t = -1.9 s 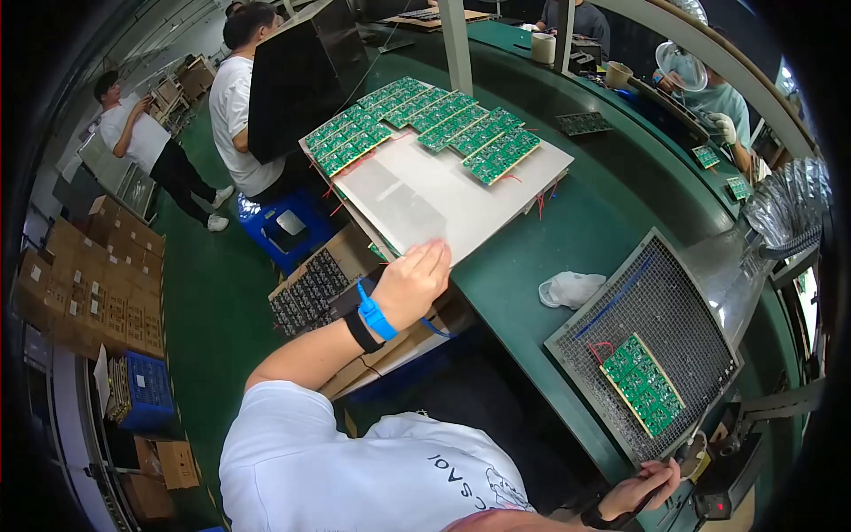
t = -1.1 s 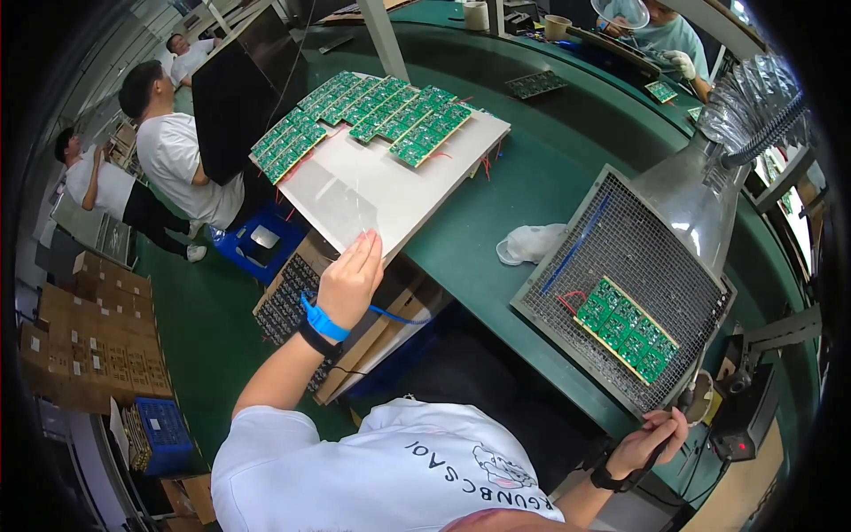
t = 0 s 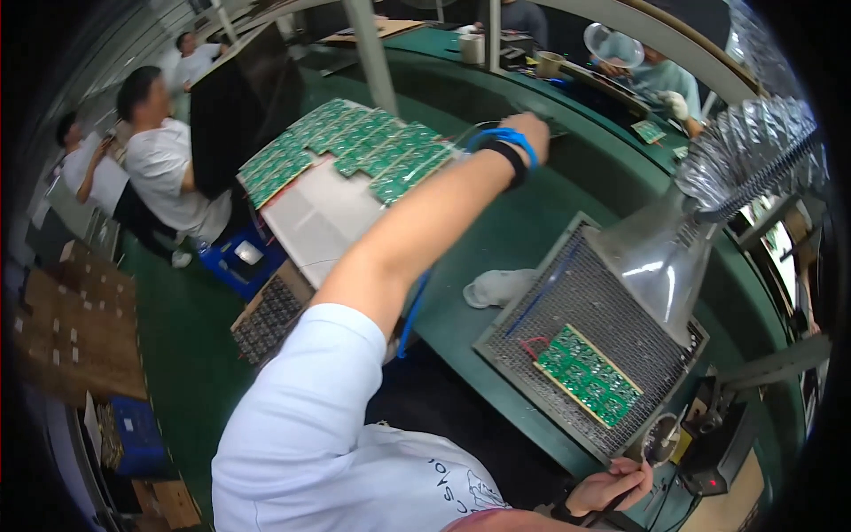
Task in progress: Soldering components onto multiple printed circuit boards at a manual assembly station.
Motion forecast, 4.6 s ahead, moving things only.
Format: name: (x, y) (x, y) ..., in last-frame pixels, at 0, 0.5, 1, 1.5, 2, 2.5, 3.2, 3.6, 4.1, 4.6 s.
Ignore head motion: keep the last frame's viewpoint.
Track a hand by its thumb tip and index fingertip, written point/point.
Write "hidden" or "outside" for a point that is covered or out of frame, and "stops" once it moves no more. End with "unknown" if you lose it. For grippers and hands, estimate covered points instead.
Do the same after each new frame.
soldering iron: (638, 476) (640, 479) (644, 464) (643, 462) (641, 459) (644, 458) (654, 448) (641, 413) (646, 451) (638, 465)
solder wire: (459, 137) hidden hidden hidden hidden (306, 213) (507, 263) (534, 257) (516, 269) (509, 298)
green circuit board panel: (588, 375) (588, 375) (588, 375) (588, 375) (588, 375) (588, 375) (588, 375) (585, 376) (573, 410) (566, 428)
green circuit board panel: (545, 128) (548, 133) (554, 148) (453, 174) (249, 222) (307, 184) (307, 193) stops
left hand: (539, 151)/(529, 130) (545, 156)/(531, 140) (555, 164)/(542, 147) (428, 205)/(424, 128) (239, 274)/(183, 222) (301, 212)/(264, 188) (500, 355)/(529, 320) (528, 380)/(563, 314) (504, 405)/(526, 320) (492, 429)/(507, 323)
right hand: (644, 474)/(647, 458) (643, 478)/(643, 466) (648, 473)/(649, 460) (653, 464)/(654, 448) (654, 456)/(656, 442) (658, 456)/(660, 442) (640, 463)/(644, 446) (586, 424)/(628, 413) (560, 475)/(631, 466) (549, 494)/(623, 484)

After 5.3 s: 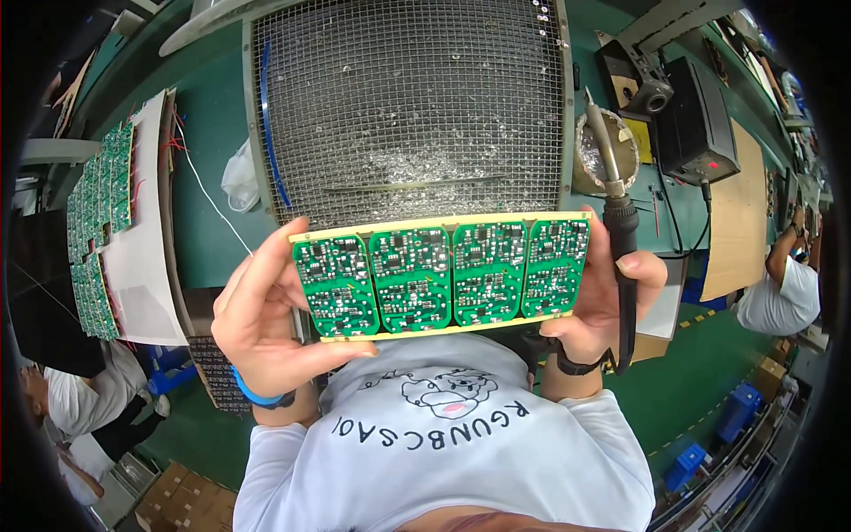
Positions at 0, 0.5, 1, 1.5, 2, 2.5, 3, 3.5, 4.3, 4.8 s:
soldering iron: (620, 223) (624, 226) (626, 221) (625, 216) (622, 206) (617, 195) (613, 191) (573, 206) outside (633, 93)
solder wire: (213, 202) (211, 206) (218, 209) (221, 203) (232, 192) (234, 182) (255, 184) (276, 185) (178, 329) (214, 249)
green circuit board panel: (445, 275) (453, 281) (466, 279) (476, 271) (480, 255) (481, 242) (497, 238) (487, 250) (521, 58) outside
green circuit board panel with a short edge strip: (121, 176) (121, 176) (121, 176) (121, 176) (121, 176) (121, 176) (121, 176) (121, 176) (130, 170) (335, 179)
left hand: (381, 347)/(288, 218) (390, 345)/(301, 221) (401, 343)/(325, 221) (404, 335)/(335, 220) (410, 326)/(347, 209) (406, 314)/(345, 199) unknown
right hand: (527, 339)/(619, 265) (539, 340)/(627, 265) (552, 328)/(631, 260) (557, 312)/(631, 248) (565, 296)/(632, 230) (562, 280)/(626, 226) (558, 276)/(625, 222) (586, 270)/(579, 185) outside (585, 121)/(604, 88)

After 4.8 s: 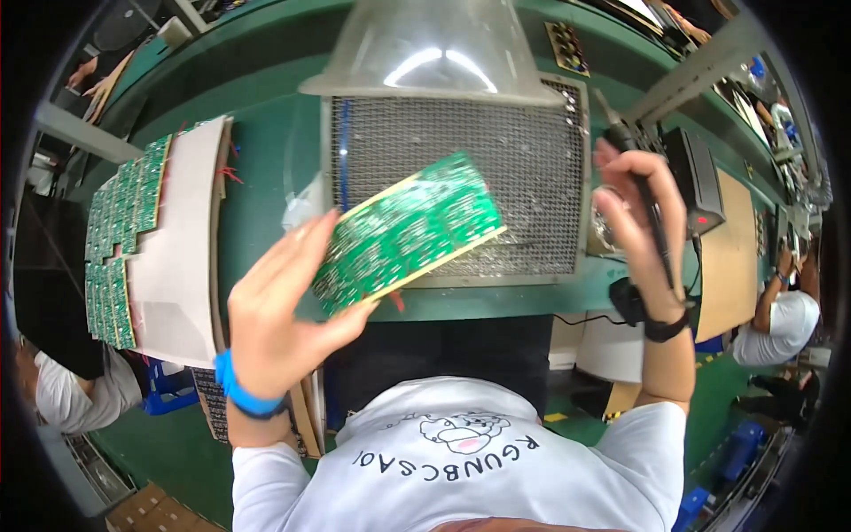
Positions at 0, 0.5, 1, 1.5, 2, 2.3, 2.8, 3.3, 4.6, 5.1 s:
soldering iron: (636, 173) (575, 220) (617, 230) (579, 259) (570, 261) (607, 263) (576, 285) (570, 285) (607, 279) (563, 267)
solder wire: (263, 281) (402, 160) (464, 231) (520, 303) (510, 299) (481, 246) (487, 245) (492, 244) (485, 232) (484, 232)
green circuit board panel with a short edge strip: (406, 234) (470, 219) stops
left hand: (351, 299)/(332, 213) (411, 253)/(443, 180) (439, 285)/(446, 216) (452, 334)/(487, 304) (459, 315)/(485, 295) (432, 283)/(445, 265) (451, 275)/(456, 261) (455, 266)/(469, 251) (447, 272)/(460, 258) (447, 277)/(457, 261)
right hand: (599, 197)/(615, 170) (536, 256)/(554, 233) (567, 276)/(596, 249) (550, 291)/(567, 284) (547, 293)/(559, 294) (620, 322)/(617, 258) (574, 308)/(582, 284) (568, 308)/(572, 288) (608, 302)/(616, 284) (549, 282)/(570, 258)

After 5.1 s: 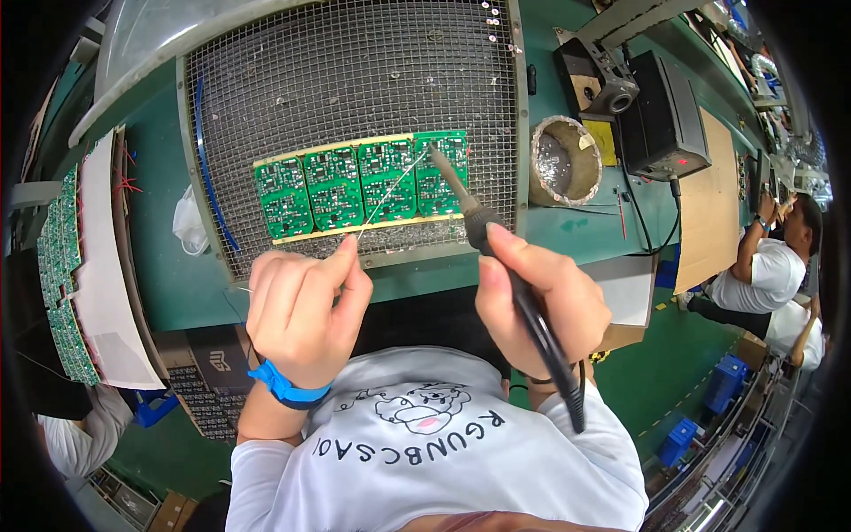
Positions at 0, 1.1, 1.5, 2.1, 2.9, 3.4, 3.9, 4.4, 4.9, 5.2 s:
soldering iron: (489, 239) (586, 227) (585, 226) (580, 228) (581, 229) (466, 243) (401, 252) (418, 256) (588, 231) (584, 232)
solder wire: (386, 197) (370, 197) (400, 196) (411, 217) (369, 203) (346, 203) (348, 203) (339, 202) (345, 206) (358, 204)
left hand: (349, 258)/(351, 243) (333, 257)/(336, 244) (362, 251)/(366, 234) (369, 272)/(374, 258) (334, 261)/(332, 247) (316, 263)/(313, 252) (317, 261)/(314, 249) (307, 264)/(304, 253) (314, 263)/(311, 252) (322, 263)/(320, 251)
right hand: (473, 258)/(496, 229) (573, 238)/(582, 222) (576, 241)/(591, 227) (574, 244)/(589, 230) (575, 249)/(591, 233) (460, 273)/(478, 244) (381, 274)/(392, 243) (412, 283)/(421, 253) (584, 245)/(592, 234) (586, 245)/(594, 235)

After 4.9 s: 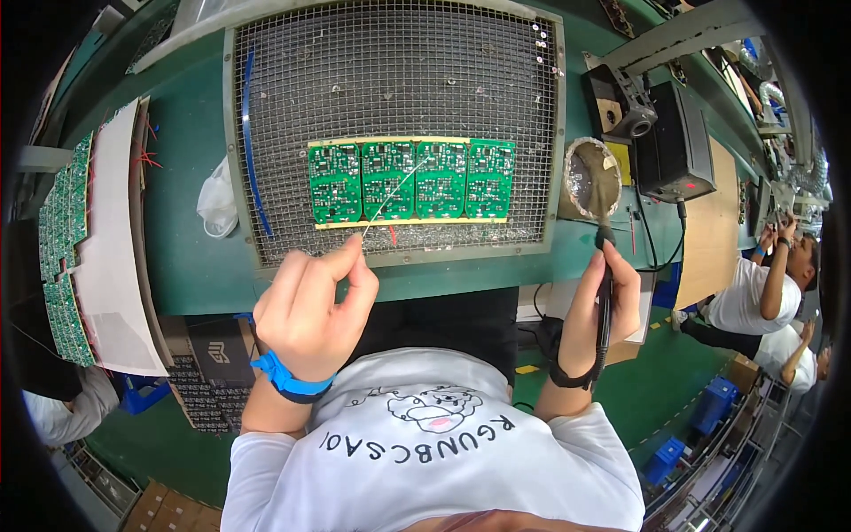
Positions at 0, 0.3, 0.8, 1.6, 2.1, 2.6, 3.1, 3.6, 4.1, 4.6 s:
soldering iron: (605, 245) (602, 245) (605, 246) (587, 244) (573, 244) (573, 249) (570, 245) stops
solder wire: (387, 201) (400, 200) (421, 210) (364, 195) (346, 204) (372, 221) (291, 203) (299, 198) (305, 205) (328, 221)
left hand: (349, 255)/(351, 243) (357, 255)/(360, 243) (378, 264)/(383, 250) (327, 251)/(326, 244) (312, 261)/(310, 255) (333, 268)/(332, 270) (270, 262)/(266, 251) (276, 256)/(272, 244) (279, 265)/(275, 257) (298, 276)/(295, 266)
right hand: (601, 257)/(608, 247) (603, 257)/(611, 248) (604, 263)/(613, 254) (587, 267)/(598, 254) (581, 268)/(589, 253) (578, 272)/(586, 259) (575, 272)/(584, 259) stops

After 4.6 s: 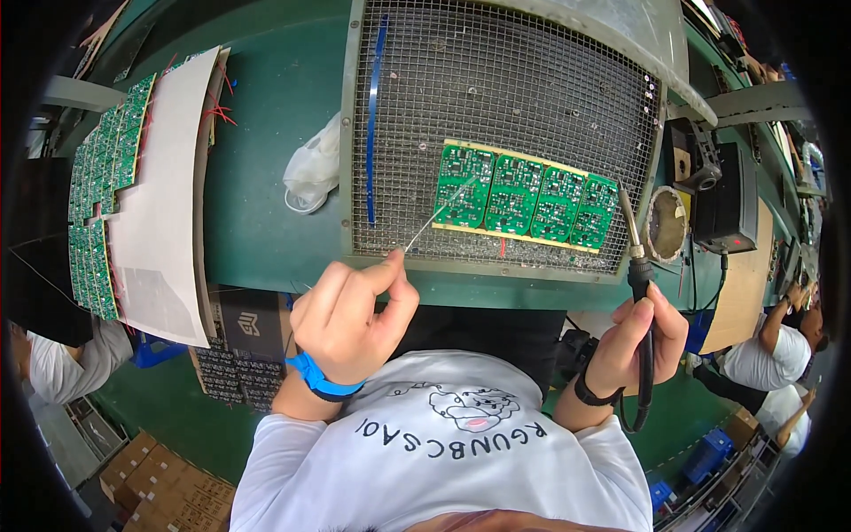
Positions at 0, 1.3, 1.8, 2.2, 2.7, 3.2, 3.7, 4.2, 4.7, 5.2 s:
soldering iron: (640, 278) (637, 224) (634, 224) (625, 225) (618, 227) (617, 177) (671, 209) (706, 284) (696, 284) (669, 282)
green circuit board panel with a short edge strip: (529, 197) (529, 198) (522, 198) (516, 201) (513, 205) (529, 196) (566, 206) (627, 311) (617, 319) (587, 335)
green circuit board panel: hidden hidden hidden hidden hidden outside (230, 170) (265, 199) (465, 169) (524, 188)
left hand: (388, 268)/(393, 259) (436, 250)/(426, 195) outside (300, 3)/outside (299, 9)/outside (306, 19)/outside (242, 228)/(170, 175) (260, 263)/(196, 189) (381, 227)/(391, 129) (479, 408)/(496, 218)
right hand: (640, 304)/(650, 292) (561, 246)/(616, 232) (554, 245)/(612, 230) (551, 250)/(604, 233) (545, 255)/(598, 235) (568, 234)/(601, 192) (583, 279)/(660, 216) (602, 370)/(695, 304) (580, 383)/(693, 329) (563, 390)/(674, 332)

